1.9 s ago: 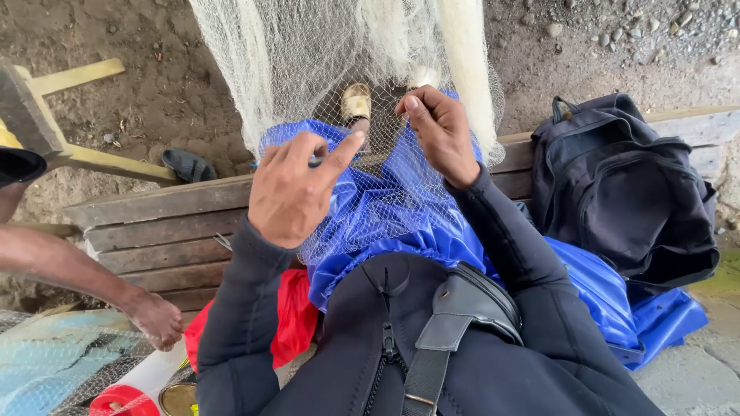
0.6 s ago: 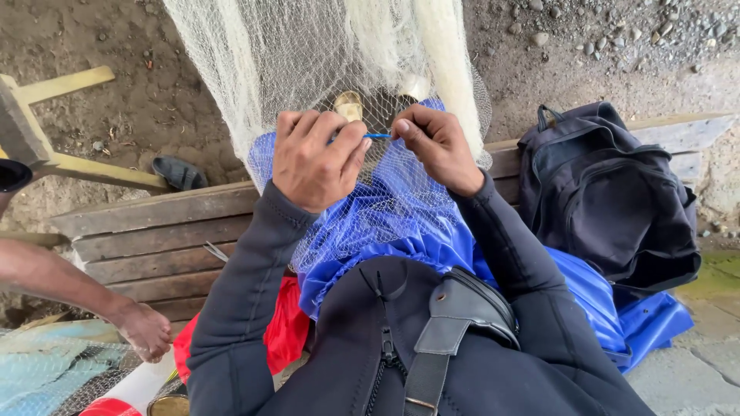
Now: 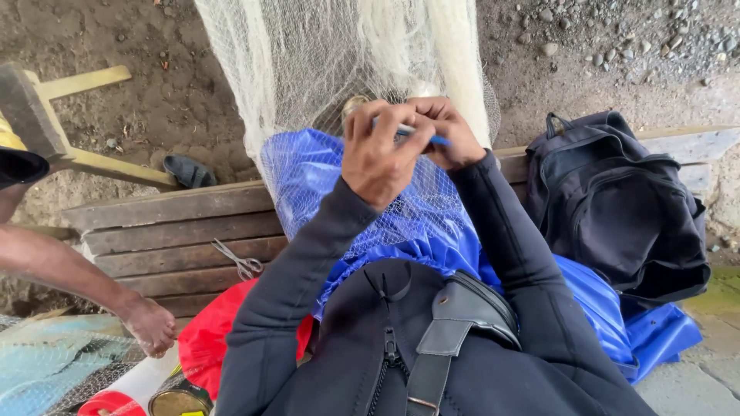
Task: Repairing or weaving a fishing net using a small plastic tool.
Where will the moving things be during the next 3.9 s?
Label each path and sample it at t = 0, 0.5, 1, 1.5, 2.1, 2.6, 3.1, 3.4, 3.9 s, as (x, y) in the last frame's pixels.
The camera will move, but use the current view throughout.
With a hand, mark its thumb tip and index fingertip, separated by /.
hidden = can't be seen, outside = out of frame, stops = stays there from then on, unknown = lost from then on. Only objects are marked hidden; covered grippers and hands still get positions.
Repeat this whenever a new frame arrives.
small blue plastic netting needle: (407, 132) (310, 215) hidden hidden hidden hidden hidden hidden hidden
left hand: (413, 127)/(424, 122) (288, 218)/(305, 216) (437, 241)/(452, 211) (462, 252)/(498, 231) (452, 253)/(488, 233) (456, 263)/(492, 246) (423, 252)/(442, 245) (405, 238)/(416, 231) (388, 229)/(397, 219)
right hand: (405, 113)/(408, 130) (386, 95)/(378, 109) (395, 90)/(382, 104) (396, 98)/(384, 111) (390, 116)/(379, 130) (387, 119)/(374, 128) (390, 123)/(382, 134) (382, 130)/(373, 138) (383, 127)/(379, 132)

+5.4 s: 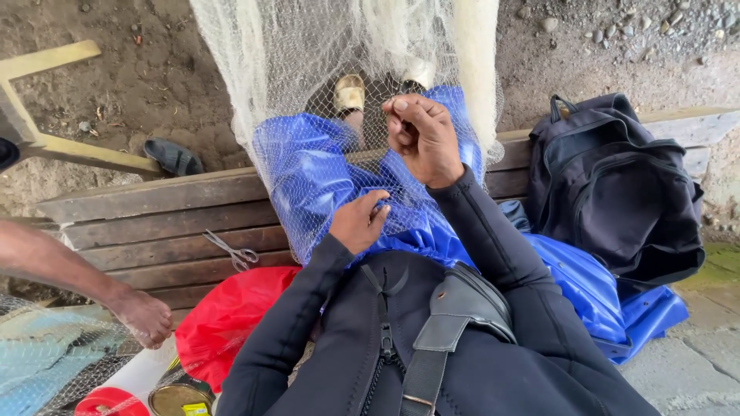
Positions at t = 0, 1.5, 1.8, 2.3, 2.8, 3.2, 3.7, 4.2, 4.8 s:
small blue plastic netting needle: (377, 209) hidden (320, 201) (341, 129) (355, 96) (374, 104) (401, 120) (299, 176) (255, 258)
left hand: (385, 208)/(387, 196) (359, 85)/(369, 79) (378, 220)/(405, 202) (352, 134)/(359, 106) (350, 104)/(367, 105) (383, 114)/(387, 111) (426, 153)/(430, 118) (310, 195)/(319, 174) (314, 266)/(330, 231)
right hand: (396, 103)/(386, 106) (382, 95)/(375, 109) (385, 90)/(374, 98) (403, 96)/(394, 99) (415, 90)/(403, 97) (422, 94)/(412, 104) (408, 103)/(401, 111) (404, 76)/(396, 86) (394, 93)/(380, 102)

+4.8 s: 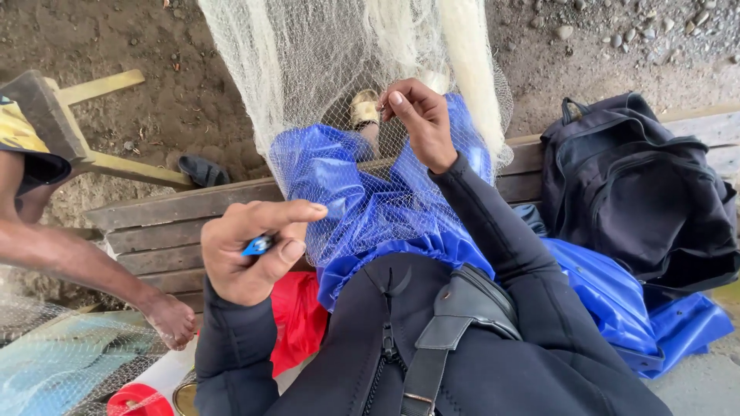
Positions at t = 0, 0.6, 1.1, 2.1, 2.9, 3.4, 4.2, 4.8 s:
small blue plastic netting needle: (260, 245) (303, 286) (311, 204) (280, 206) stops
metal scissors: (241, 257) (241, 257) (241, 257) (247, 255) (243, 242) (361, 211) (390, 165) (391, 165)
white fishing net: (370, 106) (370, 106) (368, 102) (356, 129) (364, 130) (367, 126) (371, 119) (373, 122)
left hand: (307, 244)/(323, 212) (326, 284)/(356, 290) (336, 221)/(330, 198) (270, 254)/(256, 256) (260, 245)/(245, 242) (381, 218)/(388, 182) (400, 193)/(402, 157) (402, 191)/(403, 159)
right hand: (392, 93)/(379, 103) (397, 91)/(388, 107) (414, 91)/(398, 98) (400, 114)/(391, 124) (407, 126)/(395, 134) (414, 122)/(404, 128) (427, 121)/(415, 125) (426, 124)/(415, 128)

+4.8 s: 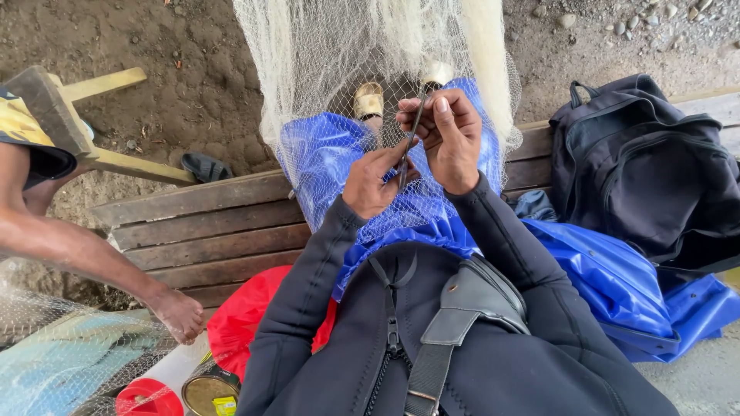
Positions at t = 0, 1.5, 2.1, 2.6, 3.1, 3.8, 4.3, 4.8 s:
small blue plastic netting needle: (293, 194) (290, 188) (246, 229) (104, 295) (337, 90) (414, 99) (400, 237) (405, 231)
metal scissors: (409, 141) (275, 257) stops
white fishing net: (386, 102) (371, 84) (371, 84) (375, 96) (394, 94) (391, 83) (384, 90) (384, 96)
left hand: (416, 173)/(417, 139) (291, 196)/(289, 189) (262, 229)/(252, 220) (113, 296)/(100, 270) (353, 81)/(364, 89) (454, 150)/(457, 146) (407, 215)/(403, 186) (416, 206)/(423, 181)
right hand: (443, 100)/(431, 105) (554, 104)/(549, 102) (415, 118)/(407, 102) (399, 84)/(403, 33) (409, 136)/(445, 72) (424, 130)/(445, 61) (409, 104)/(407, 67) (392, 96)/(388, 78)

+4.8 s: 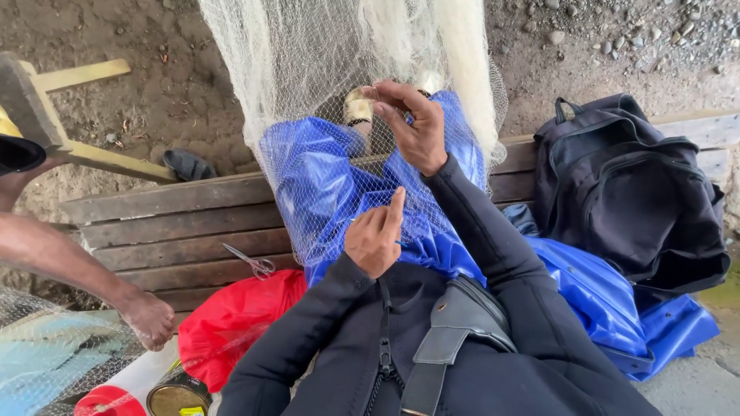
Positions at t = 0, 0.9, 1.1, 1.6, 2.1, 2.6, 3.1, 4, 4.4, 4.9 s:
small blue plastic netting needle: (384, 243) (394, 231) (396, 234) (405, 243) (415, 253) (414, 253) (324, 227) (328, 107) (354, 110) (354, 111)
left hand: (397, 218)/(405, 193) (411, 223)/(440, 203) (414, 224)/(439, 204) (411, 225)/(434, 203) (420, 230)/(439, 206) (415, 229)/(436, 205) (333, 202)/(343, 179) (357, 100)/(370, 103) (371, 95)/(370, 101) (371, 99)/(363, 109)
right hand: (374, 104)/(371, 86) (389, 112)/(387, 109) (389, 111)/(388, 105) (391, 113)/(393, 109) (388, 127)/(396, 122) (389, 125)/(397, 110) (406, 114)/(403, 107) (395, 125)/(400, 115) stops

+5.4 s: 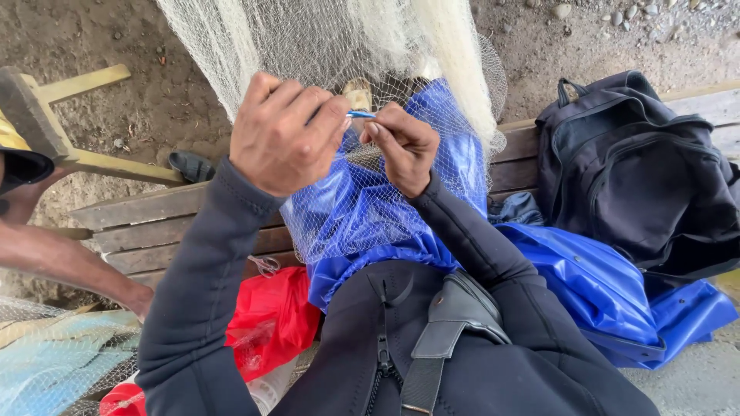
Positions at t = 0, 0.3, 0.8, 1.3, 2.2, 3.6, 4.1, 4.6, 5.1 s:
small blue plastic netting needle: (330, 114) (351, 125) (365, 112) hidden hidden hidden hidden hidden (307, 145)
white fishing net: (356, 95) (356, 94) (352, 96) (348, 99) (341, 100) (353, 104) (351, 106) (350, 107) (356, 108)
left hand: (349, 106)/(342, 103) (367, 133)/(358, 117) (405, 151)/(416, 146) (346, 221)/(336, 194) (337, 208)/(344, 197) (378, 232)/(396, 214) (375, 232)/(392, 213) (329, 216)/(337, 200) (330, 144)/(338, 135)
right hand: (371, 127)/(365, 127) (370, 133)/(367, 132) (379, 130)/(374, 130) (371, 103)/(364, 102) (372, 120)/(373, 121) (370, 128)/(378, 111) (376, 127)/(381, 115) (400, 122)/(396, 115) (400, 134)/(395, 129)

